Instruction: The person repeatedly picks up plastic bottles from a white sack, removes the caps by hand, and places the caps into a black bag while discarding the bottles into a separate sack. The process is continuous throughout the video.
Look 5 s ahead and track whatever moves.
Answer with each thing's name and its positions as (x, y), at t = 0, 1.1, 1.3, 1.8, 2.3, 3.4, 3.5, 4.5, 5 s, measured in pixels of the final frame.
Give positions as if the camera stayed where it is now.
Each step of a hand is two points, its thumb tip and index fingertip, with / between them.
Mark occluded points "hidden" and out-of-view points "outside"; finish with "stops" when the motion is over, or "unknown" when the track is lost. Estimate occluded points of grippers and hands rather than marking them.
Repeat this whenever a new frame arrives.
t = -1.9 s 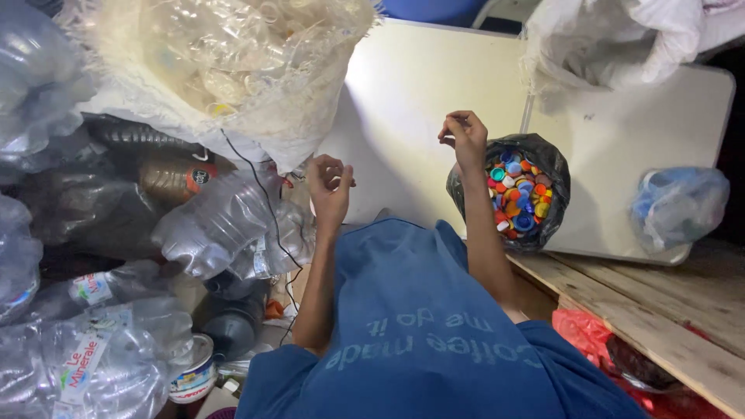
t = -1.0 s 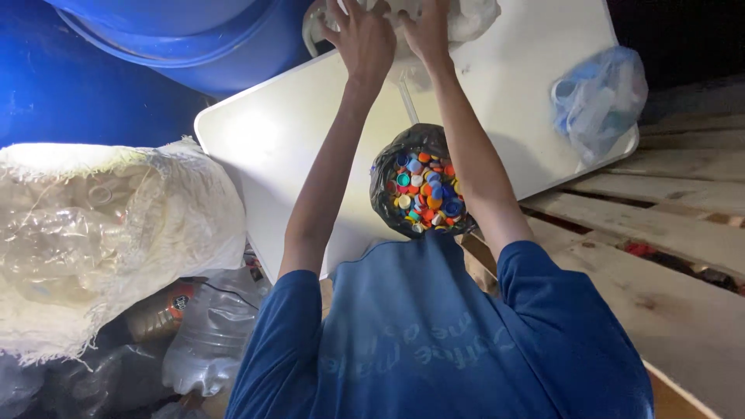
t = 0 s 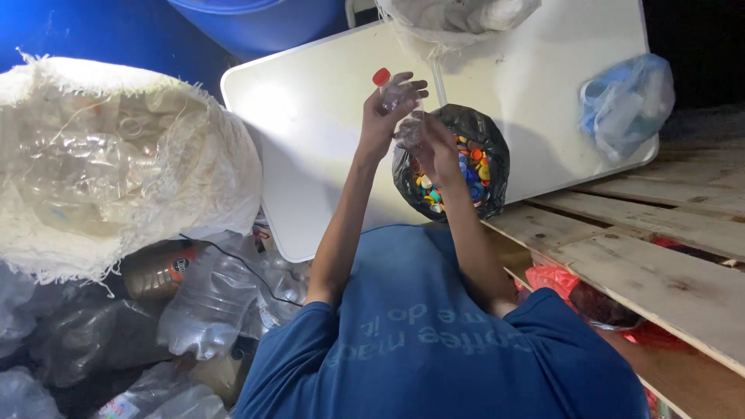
small clear bottle with red neck ring: (399, 105) (365, 120) (371, 119) (366, 135) (365, 148) (337, 150) (334, 156) (375, 164) (378, 176)
red bottle cap: (381, 77) hidden hidden hidden (341, 147) hidden hidden (378, 183) (414, 173)
left hand: (411, 101)/(408, 76) (337, 170)/(313, 150) (334, 168)/(323, 148) (343, 168)/(335, 159) (337, 187)/(347, 180) (322, 196)/(309, 196) (317, 208)/(312, 203) (371, 207)/(358, 186) (389, 201)/(396, 199)
right hand: (424, 126)/(415, 113) (341, 119)/(356, 125) (348, 113)/(362, 122) (332, 137)/(346, 145) (322, 153)/(333, 152) (298, 161)/(313, 167) (287, 174)/(301, 178) (373, 178)/(376, 179) (412, 183)/(410, 173)

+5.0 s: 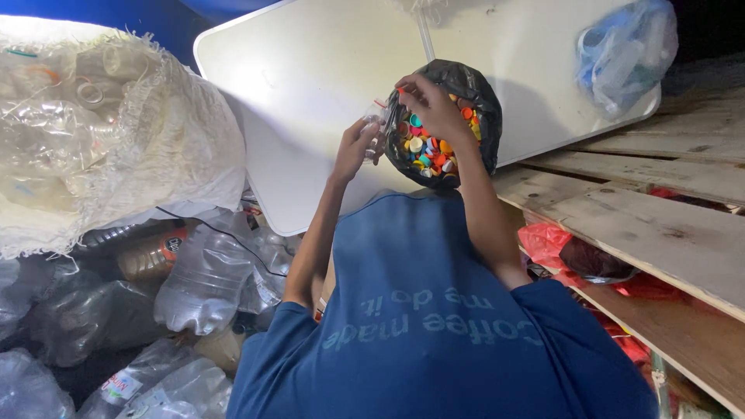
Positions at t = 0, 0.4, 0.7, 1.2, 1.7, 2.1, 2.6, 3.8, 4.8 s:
small clear bottle with red neck ring: (372, 128) (380, 123) (379, 122) (333, 120) (156, 49) (140, 77) (140, 77) (140, 77) hidden
red bottle cap: (402, 90) (433, 123) hidden hidden hidden hidden hidden hidden hidden
white woven sack with purple print: (433, 9) (433, 9) (433, 9) (433, 9) (433, 9) (433, 9) (433, 9) (433, 9) outside
left hand: (377, 126)/(385, 126) (386, 119)/(392, 123) (378, 122)/(378, 135) (291, 136)/(300, 149) (3, 199)/outside (184, 180)/(174, 176) (322, 218)/(325, 212) (321, 206)/(322, 204) outside
right hand: (399, 101)/(397, 91) (429, 130)/(427, 120) (393, 109)/(390, 98) (295, 122)/(287, 118) (34, 115)/(14, 95) (36, 117)/(13, 113) (217, 102)/(206, 102) (349, 83)/(344, 82) unknown

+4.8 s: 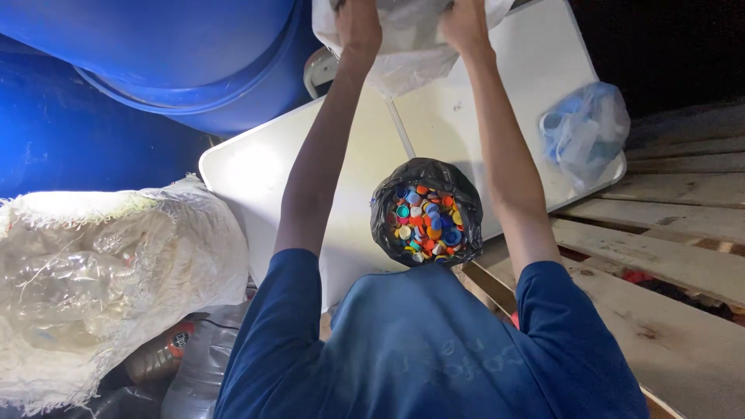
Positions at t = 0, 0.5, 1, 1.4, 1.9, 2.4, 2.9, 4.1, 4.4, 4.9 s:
clear tapered bottle with pink-red neck ring: hidden hidden hidden (384, 45) (365, 125) (328, 156) (330, 170) (310, 185) (305, 191) (277, 201)
white woven sack with purple print: (410, 35) (396, 33) (383, 31) (367, 44) (366, 78) stops

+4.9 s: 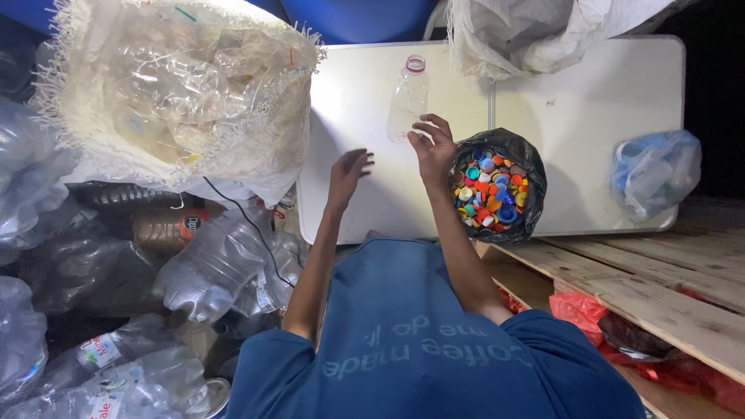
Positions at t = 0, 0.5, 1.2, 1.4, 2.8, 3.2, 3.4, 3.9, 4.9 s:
clear tapered bottle with pink-red neck ring: (409, 99) (375, 122) (330, 140) (325, 142) (224, 36) stops
white woven sack with purple print: (530, 35) (530, 35) (530, 35) (530, 35) (530, 35) (530, 35) (530, 35) (530, 35) outside
left hand: (365, 158)/(366, 149) (365, 140)/(369, 131) (353, 172)/(357, 169) (346, 172)/(349, 170) (157, 96)/(108, 85) (364, 209)/(374, 202) (376, 249)/(396, 245) (424, 232)/(434, 228) (551, 20)/outside
right hand: (411, 134)/(414, 125) (374, 135)/(388, 91) (317, 166)/(313, 136) (314, 163)/(306, 138) (378, 142)/(374, 133) (416, 144)/(413, 139) (433, 144)/(431, 140) (496, 136)/(494, 132) outside

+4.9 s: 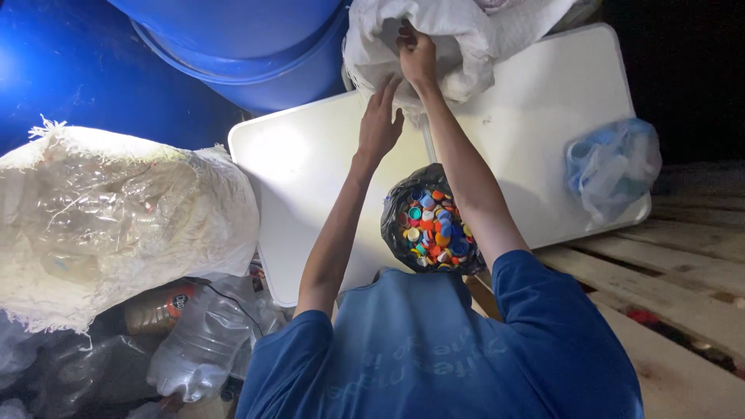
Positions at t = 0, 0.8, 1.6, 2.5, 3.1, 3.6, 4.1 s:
small clear plastic bottle: hidden hidden (338, 227) (332, 248) (334, 238) (320, 247) (327, 227)
small plastic bottle cap: hidden hidden (355, 224) (405, 238) hidden hidden hidden
white woven sack with purple print: (421, 49) (425, 48) (335, 200) stops
left hand: (400, 113)/(401, 80) (409, 118)/(406, 77) (349, 232)/(341, 210) (323, 232)/(340, 237) (325, 225)/(341, 242) (312, 244)/(340, 247) (345, 241)/(343, 245)
right hand: (400, 38)/(403, 21) (405, 38)/(410, 30) (349, 220)/(353, 218) (394, 238)/(402, 232) (330, 231)/(322, 225) (301, 240)/(299, 236) (311, 228)/(315, 225)

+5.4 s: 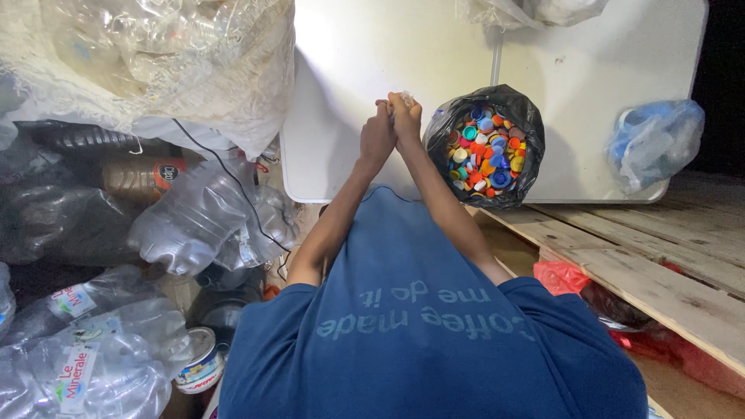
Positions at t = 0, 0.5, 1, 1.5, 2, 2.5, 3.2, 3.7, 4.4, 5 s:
small clear plastic bottle: (396, 113) (385, 115) (372, 123) (394, 116) (398, 117) (399, 118) (394, 117) stops
left hand: (395, 121)/(388, 113) (387, 127)/(376, 106) (360, 132)/(368, 131) (362, 208)/(367, 203) (374, 204)/(377, 199) (371, 203)/(374, 198) (373, 205)/(376, 197) (373, 204)/(377, 197) (369, 118)/(381, 123) (383, 130)/(377, 121)
right hand: (390, 96)/(391, 107) (380, 100)/(379, 107) (364, 109)/(366, 117) (387, 99)/(388, 106) (391, 100)/(392, 106) (393, 100)/(393, 107) (386, 99)/(386, 106) (392, 98)/(393, 105) (399, 86)/(396, 98) (398, 88)/(397, 101)

